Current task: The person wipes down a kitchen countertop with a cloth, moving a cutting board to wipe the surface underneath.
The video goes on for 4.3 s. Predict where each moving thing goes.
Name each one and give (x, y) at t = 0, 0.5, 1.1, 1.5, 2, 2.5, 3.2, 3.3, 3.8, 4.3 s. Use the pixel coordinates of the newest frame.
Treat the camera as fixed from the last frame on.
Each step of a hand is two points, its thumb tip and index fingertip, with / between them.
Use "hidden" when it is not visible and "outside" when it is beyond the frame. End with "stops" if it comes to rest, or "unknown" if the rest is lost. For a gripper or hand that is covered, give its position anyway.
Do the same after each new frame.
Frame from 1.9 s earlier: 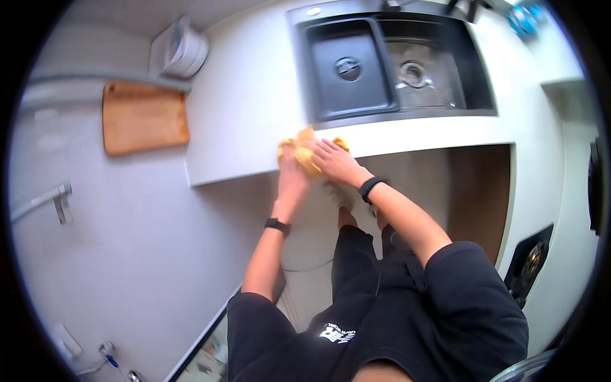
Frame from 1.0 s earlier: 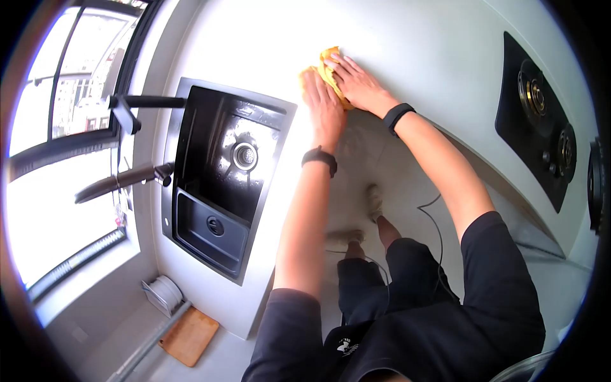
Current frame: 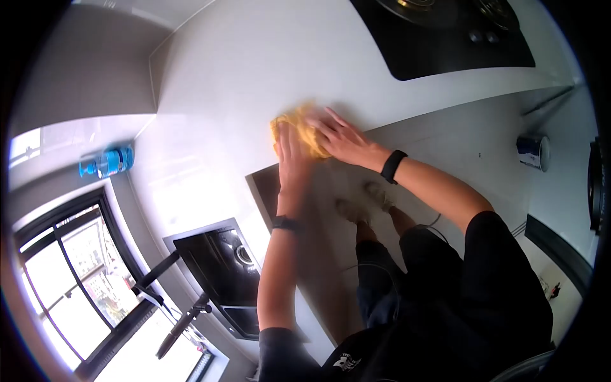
yellow cloth: (303, 129) (387, 93) (389, 90) (385, 88) (383, 120) (335, 71) outside outside outside outside
left hand: (304, 150)/(297, 128) (387, 110)/(388, 81) (390, 112)/(385, 81) (392, 112)/(388, 81) (367, 130)/(362, 100) (339, 88)/(316, 63) (291, 1)/outside outside outside outside
right hand: (325, 141)/(313, 127) (406, 114)/(399, 96) (402, 112)/(397, 81) (401, 107)/(395, 86) (407, 135)/(410, 107) (348, 75)/(350, 57) outside outside outside outside

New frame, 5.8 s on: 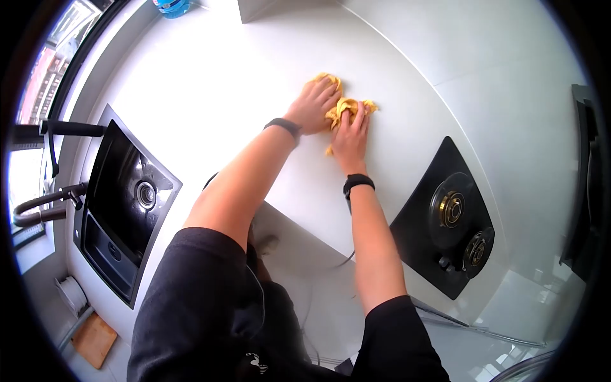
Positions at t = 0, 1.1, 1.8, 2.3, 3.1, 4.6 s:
yellow cloth: (343, 105) (367, 34) (271, 120) (306, 64) (324, 13) (200, 116)
left hand: (330, 120)/(339, 92) (365, 40)/(368, 24) (268, 145)/(266, 112) (300, 82)/(295, 52) (315, 10)/outside (204, 131)/(187, 110)
right hand: (340, 122)/(346, 110) (367, 47)/(375, 36) (276, 139)/(276, 126) (312, 77)/(311, 63) (324, 17)/(328, 6) (212, 123)/(203, 112)

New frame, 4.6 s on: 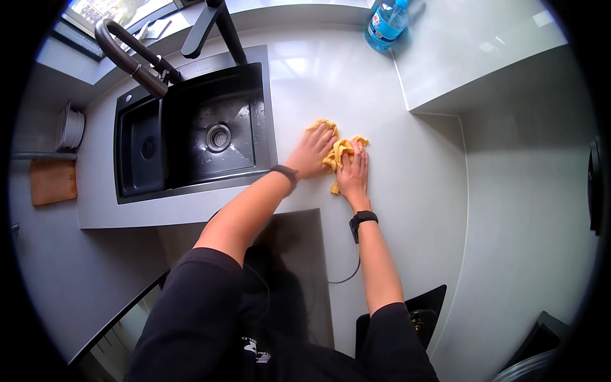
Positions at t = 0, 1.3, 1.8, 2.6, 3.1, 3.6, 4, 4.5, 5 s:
yellow cloth: (338, 150) (302, 150) (378, 82) (312, 105) (298, 43) (342, 45) (322, 115) (196, 203) (172, 215)
left hand: (330, 163)/(334, 137) (295, 168)/(297, 141) (374, 95)/(376, 78) (308, 123)/(310, 98) (300, 54)/(292, 35) (345, 58)/(336, 40) (322, 135)/(322, 116) (201, 217)/(192, 201) (179, 222)/(169, 210)
right hand: (339, 163)/(342, 150) (304, 164)/(303, 148) (378, 91)/(384, 82) (320, 121)/(318, 104) (304, 49)/(301, 37) (346, 53)/(347, 40) (326, 119)/(321, 104) (215, 205)/(208, 204) (186, 214)/(182, 212)

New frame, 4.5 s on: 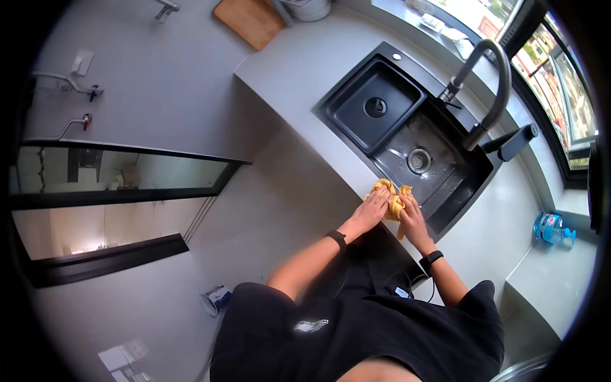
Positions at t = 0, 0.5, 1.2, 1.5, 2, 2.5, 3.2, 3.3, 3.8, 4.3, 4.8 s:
yellow cloth: (392, 200) (357, 176) (386, 215) (419, 231) (389, 211) (340, 158) (297, 108) (291, 102) (275, 68) (281, 78) (333, 59)
left hand: (384, 209)/(391, 195) (355, 185)/(357, 169) (387, 226)/(386, 217) (416, 242)/(415, 234) (388, 223)/(390, 210) (339, 171)/(340, 155) (297, 116)/(297, 102) (291, 111)/(291, 98) (273, 73)/(274, 62) (278, 88)/(280, 75) (330, 73)/(333, 60)
right hand: (403, 217)/(401, 212) (369, 190)/(369, 185) (398, 230)/(395, 224) (425, 250)/(423, 243) (402, 228)/(395, 219) (348, 178)/(346, 166) (301, 125)/(301, 117) (294, 119)/(293, 110) (273, 83)/(276, 76) (282, 88)/(283, 84) (333, 66)/(334, 60)

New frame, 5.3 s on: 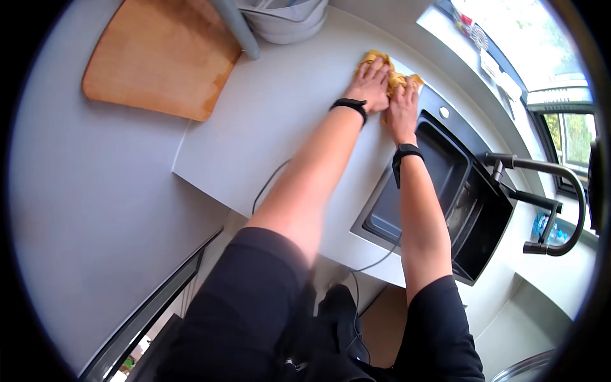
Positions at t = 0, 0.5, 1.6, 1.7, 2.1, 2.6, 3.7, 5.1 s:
yellow cloth: (392, 78) (290, 161) (253, 67) (254, 67) (257, 116) (267, 202) (282, 218) (214, 159)
left hand: (385, 90)/(387, 68) (278, 182)/(281, 148) (253, 88)/(246, 69) (253, 89)/(247, 70) (264, 141)/(250, 118) (189, 162)/(171, 129) (230, 188)/(222, 162) (211, 174)/(205, 152)
right hand: (394, 98)/(397, 83) (308, 181)/(303, 171) (256, 81)/(254, 72) (257, 82)/(255, 73) (267, 131)/(261, 122) (293, 209)/(288, 200) (307, 229)/(313, 215) (226, 191)/(228, 173)

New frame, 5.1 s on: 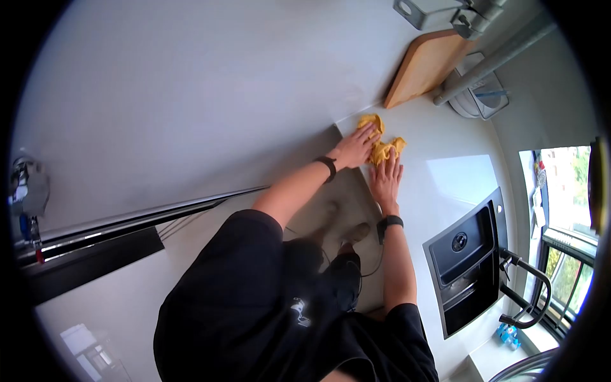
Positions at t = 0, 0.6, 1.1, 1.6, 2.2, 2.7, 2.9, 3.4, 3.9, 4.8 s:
yellow cloth: (380, 143) (428, 200) (474, 171) (492, 150) (471, 173) (413, 230) (408, 257) (417, 326) outside (442, 364)
left hand: (371, 151)/(377, 134) (414, 209)/(424, 187) (468, 174)/(472, 155) (489, 148)/(490, 130) (463, 179)/(471, 163) (397, 233)/(413, 221) (391, 260)/(408, 252) (416, 322)/(425, 318) outside (432, 362)/(451, 355)
right hand: (372, 169)/(381, 159) (429, 219)/(437, 210) (475, 187)/(484, 184) (491, 166)/(499, 164) (463, 189)/(473, 183) (401, 249)/(413, 238) (399, 275)/(407, 267) (417, 332)/(425, 328) outside (442, 366)/(451, 361)

